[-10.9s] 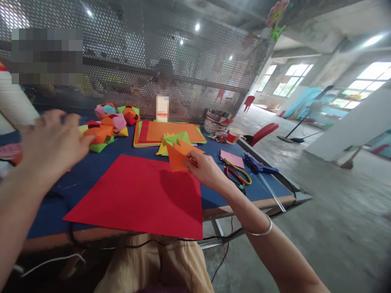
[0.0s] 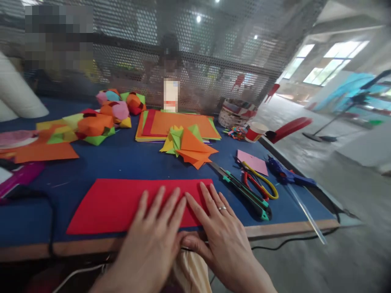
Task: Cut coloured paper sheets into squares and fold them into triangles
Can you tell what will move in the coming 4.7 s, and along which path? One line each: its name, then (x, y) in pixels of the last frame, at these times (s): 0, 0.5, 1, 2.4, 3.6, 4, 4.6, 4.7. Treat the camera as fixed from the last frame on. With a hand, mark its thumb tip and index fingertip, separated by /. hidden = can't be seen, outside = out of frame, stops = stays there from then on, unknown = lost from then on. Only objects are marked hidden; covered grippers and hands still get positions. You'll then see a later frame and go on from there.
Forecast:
red paper sheet: (147, 205) (153, 205) (150, 206) (135, 208) (136, 205) (141, 205) (141, 206) (144, 207)
left hand: (181, 228)/(183, 200) (182, 243)/(175, 201) (148, 259)/(137, 204) (153, 269)/(155, 221) (152, 259)/(154, 222) unknown
right hand: (182, 236)/(186, 196) (187, 237)/(188, 196) (182, 239)/(185, 194) (163, 222)/(169, 225) (202, 223)/(212, 228) (221, 220)/(231, 225) (227, 210)/(233, 218) (201, 210)/(204, 217)

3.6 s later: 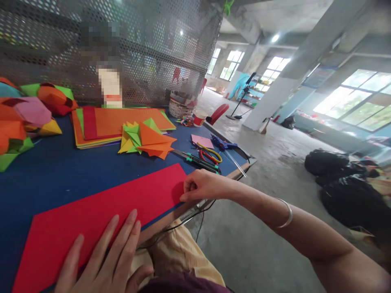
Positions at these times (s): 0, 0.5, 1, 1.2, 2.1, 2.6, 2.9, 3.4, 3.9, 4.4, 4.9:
red paper sheet: (110, 218) (114, 216) (117, 216) (122, 213) (142, 202) (142, 203) (145, 202) (145, 202) (147, 202) (144, 202) (142, 203)
right hand: (181, 201)/(189, 200) (193, 192)/(201, 192) (196, 183)/(201, 186) (178, 191)/(182, 195) (154, 210)/(161, 210) (154, 209)/(163, 211) (156, 205)/(165, 209) (159, 202)/(168, 210) (159, 202)/(168, 209) (158, 203)/(168, 210) (155, 205)/(166, 210)

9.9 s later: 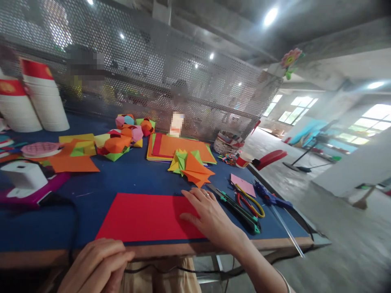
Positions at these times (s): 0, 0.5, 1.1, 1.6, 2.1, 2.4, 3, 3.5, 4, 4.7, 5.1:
red paper sheet: (153, 216) (162, 214) (162, 213) (161, 207) (159, 197) (160, 193) (150, 213) (164, 196) (160, 198) (160, 193) (159, 200)
black and green utility knife: (235, 208) (235, 208) (235, 208) (235, 208) (235, 208) (235, 208) (235, 208) (235, 208) (232, 202) (241, 247) (246, 241)
right hand: (181, 214)/(180, 193) (210, 201)/(209, 193) (206, 219)/(208, 201) (212, 202)/(214, 205) (206, 209)/(211, 216) (209, 207)/(203, 210) (211, 202)/(200, 197) (210, 219)/(206, 201) (234, 208)/(231, 196) (246, 257)/(236, 235) (251, 251)/(241, 230)

